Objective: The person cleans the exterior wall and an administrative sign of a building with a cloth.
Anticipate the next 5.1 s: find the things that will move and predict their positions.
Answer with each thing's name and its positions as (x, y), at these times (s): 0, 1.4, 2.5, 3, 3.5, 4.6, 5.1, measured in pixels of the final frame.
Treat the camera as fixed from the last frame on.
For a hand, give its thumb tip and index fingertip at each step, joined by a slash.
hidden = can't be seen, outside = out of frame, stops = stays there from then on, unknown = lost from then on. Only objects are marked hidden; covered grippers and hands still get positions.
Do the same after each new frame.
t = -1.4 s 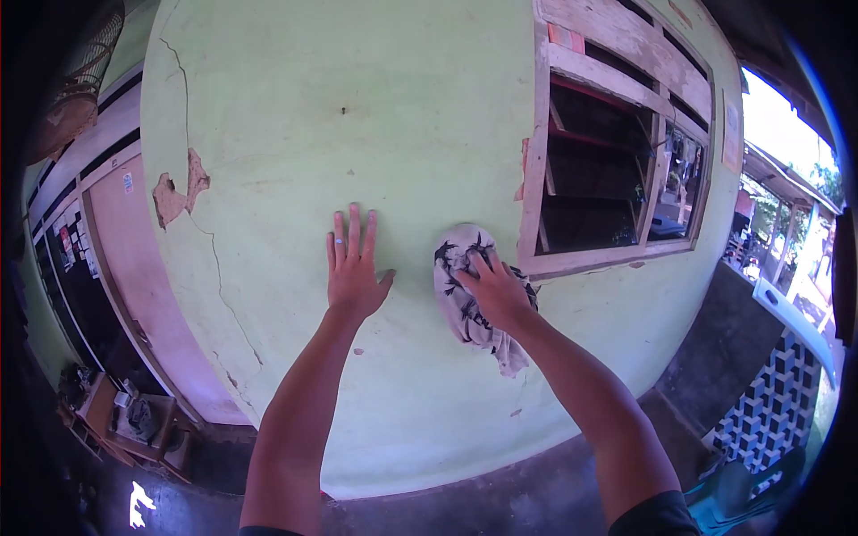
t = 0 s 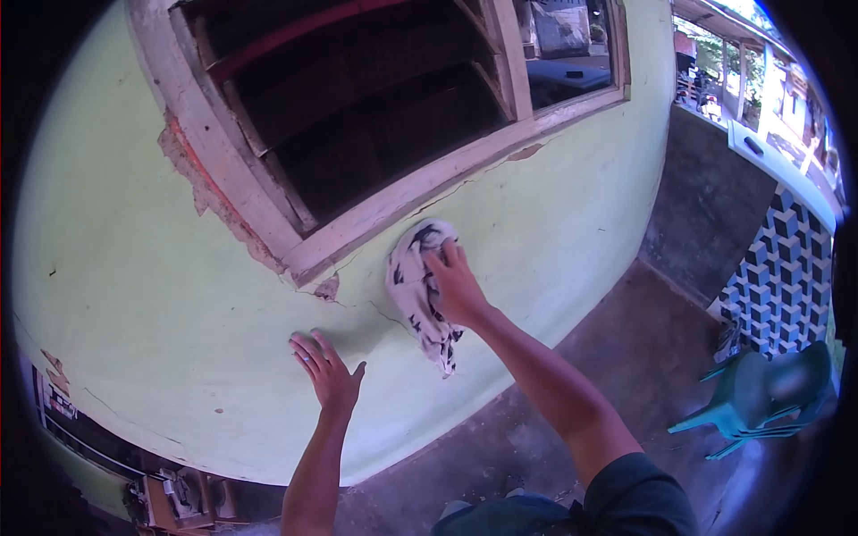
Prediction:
black-and-white patterned cloth: (418, 284) (600, 261) (761, 402) (781, 423) (787, 425) (789, 438) (778, 402)
green plastic chair: (761, 391) (761, 391) (761, 391) (761, 391) (758, 397) (769, 397) (762, 366)
left hand: (364, 365)/(311, 331) (603, 282)/(569, 255) (766, 401)/(755, 390) (785, 422)/(776, 416) (795, 418)/(783, 419) (793, 433)/(787, 426) (776, 398)/(774, 393)
right hand: (441, 291)/(422, 254) (613, 265)/(602, 235) (775, 379)/(772, 371) (798, 394)/(796, 386) (821, 357)/(820, 348) (823, 353)/(821, 348) (806, 307)/(805, 310)

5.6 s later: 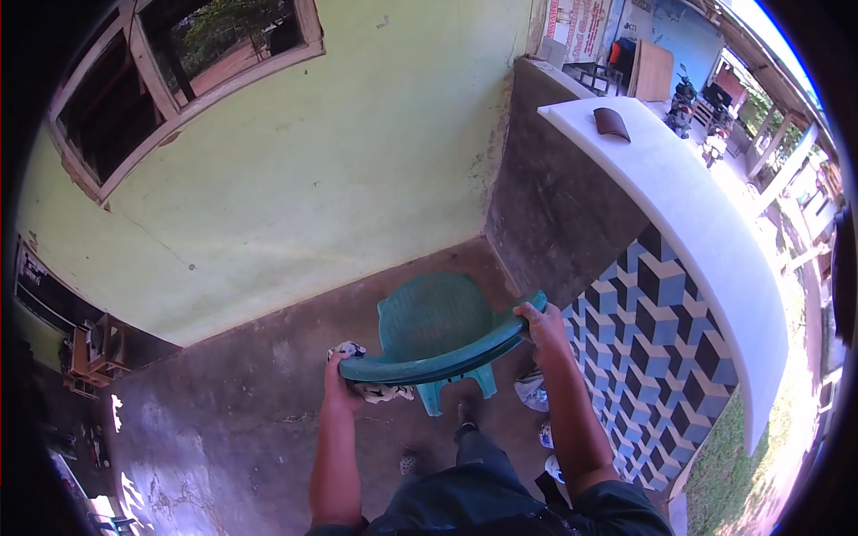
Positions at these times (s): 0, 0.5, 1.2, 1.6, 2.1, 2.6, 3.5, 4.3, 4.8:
black-and-white patterned cloth: (359, 373) (390, 304) (405, 322) (395, 298) (401, 228) (376, 131) (344, 38) (363, 55) outside
green plastic chair: (440, 335) (464, 284) (469, 293) stops
left hand: (343, 354)/(360, 350) (390, 298)/(399, 297) (411, 317)/(414, 321) (398, 299)/(389, 287) (382, 232)/(393, 213) (350, 143)/(361, 121) (311, 71)/(317, 48) (312, 76)/(322, 52) (311, 77)/(319, 59)
right hand: (519, 303)/(518, 308) (534, 271)/(538, 269) (543, 278)/(548, 277) (477, 283)/(499, 258) (395, 218)/(414, 201) (385, 110)/(392, 109) (331, 50)/(348, 29) (355, 61)/(375, 43) outside

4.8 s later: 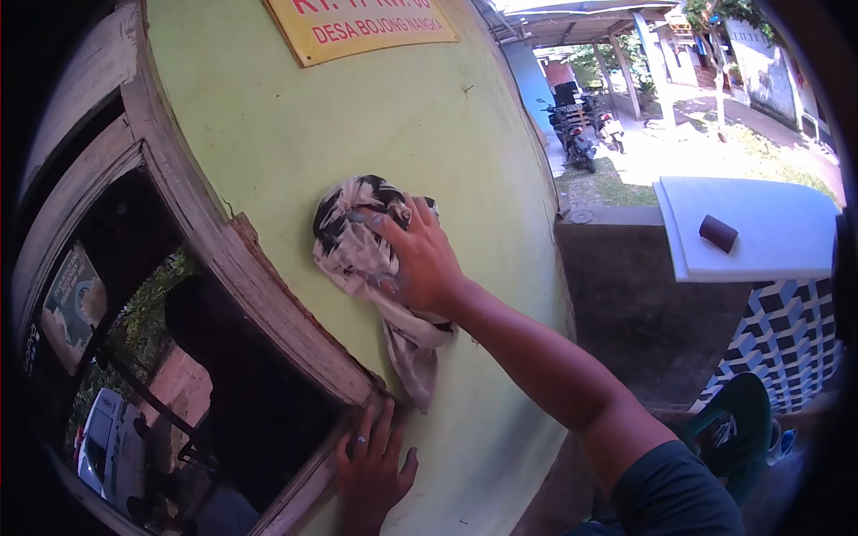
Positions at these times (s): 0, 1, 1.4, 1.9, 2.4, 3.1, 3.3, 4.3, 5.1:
black-and-white patterned cloth: (373, 261) (490, 151) (505, 155) (491, 131) (498, 72) (487, 109) (494, 121) (520, 138) (491, 76)
left hand: (411, 454)/(401, 423) (380, 275)/(380, 215) (393, 269)/(395, 215) (396, 184)/(401, 133) (385, 157)/(383, 119) (400, 126)/(406, 104) (397, 95)/(402, 82) (407, 102)/(409, 89) (409, 105)/(408, 91)
right hand: (375, 278)/(359, 211) (466, 129)/(484, 102) (480, 104)/(490, 89) (475, 115)/(480, 94) (498, 77)/(497, 64) (482, 114)/(481, 102) (496, 118)/(503, 108) (523, 126)/(533, 132) (495, 63)/(497, 75)

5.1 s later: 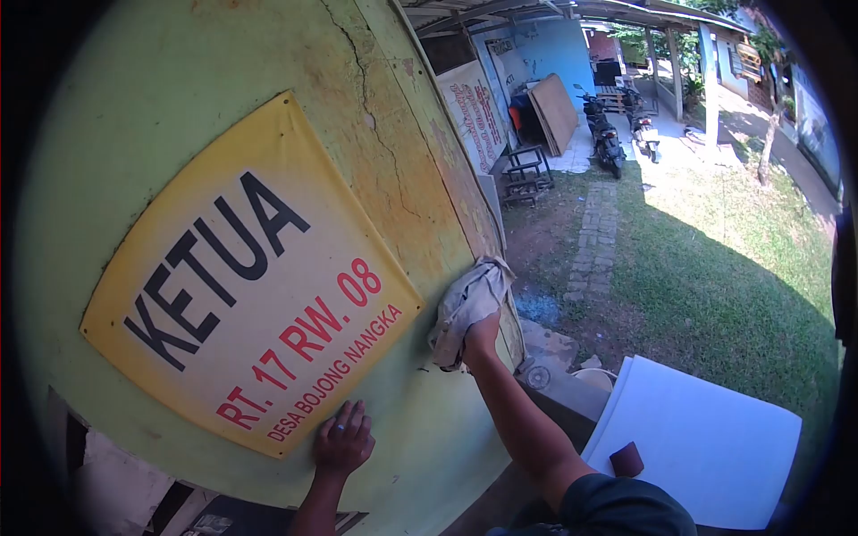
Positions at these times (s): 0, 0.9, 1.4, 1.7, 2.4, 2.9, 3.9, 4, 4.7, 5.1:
black-and-white patterned cloth: (468, 306) (378, 187) (324, 148) (281, 157) (193, 220) (194, 181) (113, 369) (123, 348) (275, 471) (170, 420)
left hand: (362, 431)/(361, 419) (363, 431)/(357, 420) (339, 458)/(336, 448) (118, 384)/(96, 369) (95, 357)/(72, 343) (100, 352)/(78, 340) (109, 347)/(75, 327) (102, 328)/(62, 314) (277, 452)/(240, 446) (149, 375)/(104, 372)
right hand: (476, 294)/(480, 286) (373, 155)/(380, 126) (294, 124)/(314, 77) (242, 131)/(237, 89) (194, 204)/(170, 157) (131, 236)/(132, 193) (73, 327)/(78, 304) (86, 249)/(83, 226) (121, 249)/(113, 229) (125, 254)/(110, 236)

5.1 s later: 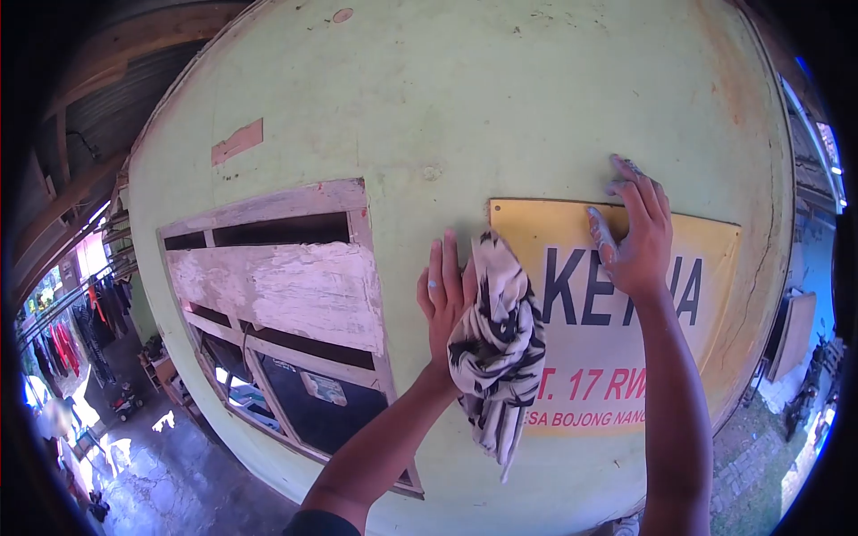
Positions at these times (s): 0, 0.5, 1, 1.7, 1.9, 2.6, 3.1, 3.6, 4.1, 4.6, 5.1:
black-and-white patterned cloth: (499, 342) (517, 396) (469, 182) (542, 251) (553, 256) (566, 262) (742, 186) (632, 158) (738, 110) (589, 95) (685, 100)
left hand: (515, 296)/(472, 247) (506, 385)/(494, 355) (484, 129)/(446, 80) (540, 255)/(542, 200) (533, 267)/(540, 206) (507, 255)/(495, 209) (551, 287)/(579, 237) (546, 277)/(578, 229) (574, 227)/(593, 175) (570, 228)/(589, 177) (564, 226)/(585, 181)
right hand: (603, 214)/(614, 194) (607, 221)/(616, 196) (607, 224)/(618, 198) (562, 250)/(566, 170) (567, 242)/(552, 185) (564, 254)/(552, 210) (741, 177)/(769, 165) (629, 180)/(615, 122) (712, 89)/(748, 81) (585, 139)/(579, 71) (683, 144)/(687, 79)

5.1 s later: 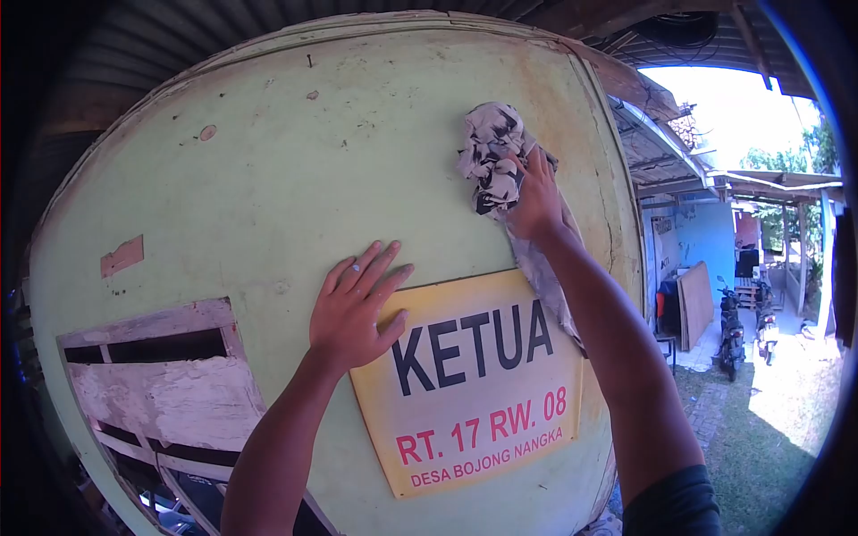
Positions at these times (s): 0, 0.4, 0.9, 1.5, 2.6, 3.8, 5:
black-and-white patterned cloth: (500, 167) (567, 169) (435, 140) (504, 141) (540, 113) (592, 118) (317, 214)
left hand: (397, 311)/(406, 270) (398, 311)/(407, 271) (400, 311)/(404, 272) (398, 316)/(401, 280) (358, 214)/(349, 164) (353, 218)/(351, 171) (331, 204)/(298, 158)
right hand: (503, 206)/(500, 149) (560, 185)/(569, 154) (388, 147)/(404, 95) (499, 163)/(506, 119) (534, 122)/(549, 97) (568, 114)/(594, 98) (337, 199)/(319, 175)

